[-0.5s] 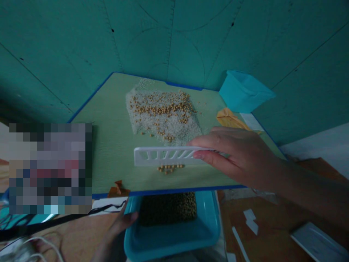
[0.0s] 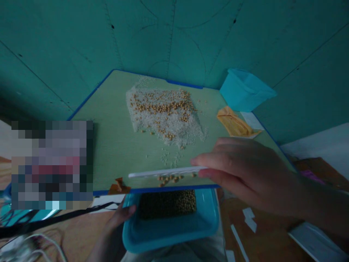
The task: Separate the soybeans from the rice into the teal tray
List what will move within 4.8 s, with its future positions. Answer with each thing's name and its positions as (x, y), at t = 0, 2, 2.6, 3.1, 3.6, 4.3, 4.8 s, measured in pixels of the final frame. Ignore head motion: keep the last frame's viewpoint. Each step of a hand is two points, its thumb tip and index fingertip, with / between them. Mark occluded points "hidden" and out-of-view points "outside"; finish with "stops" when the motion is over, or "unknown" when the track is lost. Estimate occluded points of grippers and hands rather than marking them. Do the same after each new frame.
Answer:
white slotted plastic scraper: (172, 172) (231, 182) (232, 151) (222, 148) (217, 155) (205, 156) (201, 161)
teal tray with beans: (171, 216) (184, 214) hidden hidden hidden (169, 214) (169, 213)
left hand: (144, 204)/(138, 201) (155, 196)/(156, 187) unknown
right hand: (206, 175)/(196, 172) (242, 159)/(236, 165) (243, 139)/(239, 139) (229, 133)/(228, 134) (225, 138)/(223, 141) (211, 140)/(210, 140) (208, 144)/(208, 145)

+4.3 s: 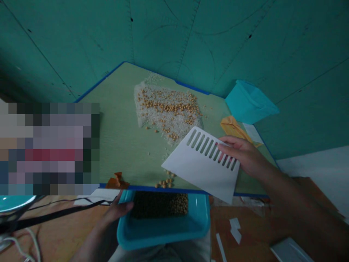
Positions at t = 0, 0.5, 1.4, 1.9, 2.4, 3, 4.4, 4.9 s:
white slotted plastic scraper: (206, 162) (202, 166) (197, 169) (201, 165) (200, 163) (188, 173) (215, 180) (229, 150)
teal tray with beans: (164, 215) (164, 215) (159, 214) (157, 214) (157, 215) (155, 216) (162, 217) (163, 218)
small cluster of soybeans: (165, 183) (164, 184) (155, 185) (156, 185) (156, 185) (153, 192) hidden hidden
left hand: (136, 201)/(139, 183) (136, 201)/(138, 184) (132, 198)/(135, 178) (129, 200)/(133, 179) (129, 199)/(133, 179) (127, 201)/(132, 180) (133, 202)/(136, 191) (133, 204)/(136, 194)
right hand: (215, 146)/(213, 146) (212, 150)/(210, 151) (207, 152)/(203, 152) (209, 148)/(207, 149) (208, 145)/(207, 146) (196, 152)/(194, 153) (224, 161)/(221, 162) (238, 138)/(238, 135)

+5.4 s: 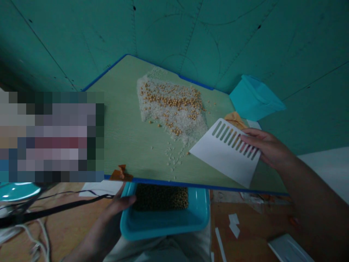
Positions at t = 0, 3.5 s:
white slotted plastic scraper: (228, 150) (225, 127)
left hand: (138, 195)/(140, 175) (137, 195)/(140, 185)
right hand: (236, 138)/(237, 136) (243, 126)/(241, 126)

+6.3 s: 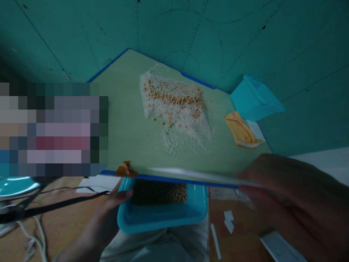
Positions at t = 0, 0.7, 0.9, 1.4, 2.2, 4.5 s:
white slotted plastic scraper: (184, 154) (173, 110) (174, 124) (196, 126) (206, 149) hidden
small cluster of soybeans: (167, 124) (167, 122) (168, 128) (169, 138) (162, 150) (161, 166)
left hand: (136, 189)/(134, 178) (132, 193)/(133, 178) (134, 192)/(136, 172) (137, 191)/(140, 170) (138, 191)/(142, 176) (139, 195)/(140, 194)

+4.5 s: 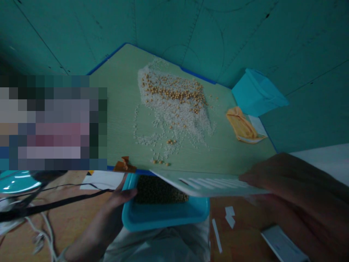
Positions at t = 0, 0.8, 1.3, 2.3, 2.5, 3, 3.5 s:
white slotted plastic scraper: hidden (206, 172) (201, 183) (209, 146) (206, 142) (204, 154) (207, 159)
small cluster of soybeans: (160, 162) (158, 165) (151, 177) hidden hidden hidden hidden
few loose soybeans: (171, 142) (171, 142) (171, 142) (164, 151) (169, 150) (166, 158) (166, 163)
left hand: (138, 190)/(139, 189) (137, 191)/(143, 181) (137, 187)/(137, 188) (139, 186)/(139, 180) (139, 186)/(143, 171) (139, 187)/(142, 180) (139, 187)/(142, 183)

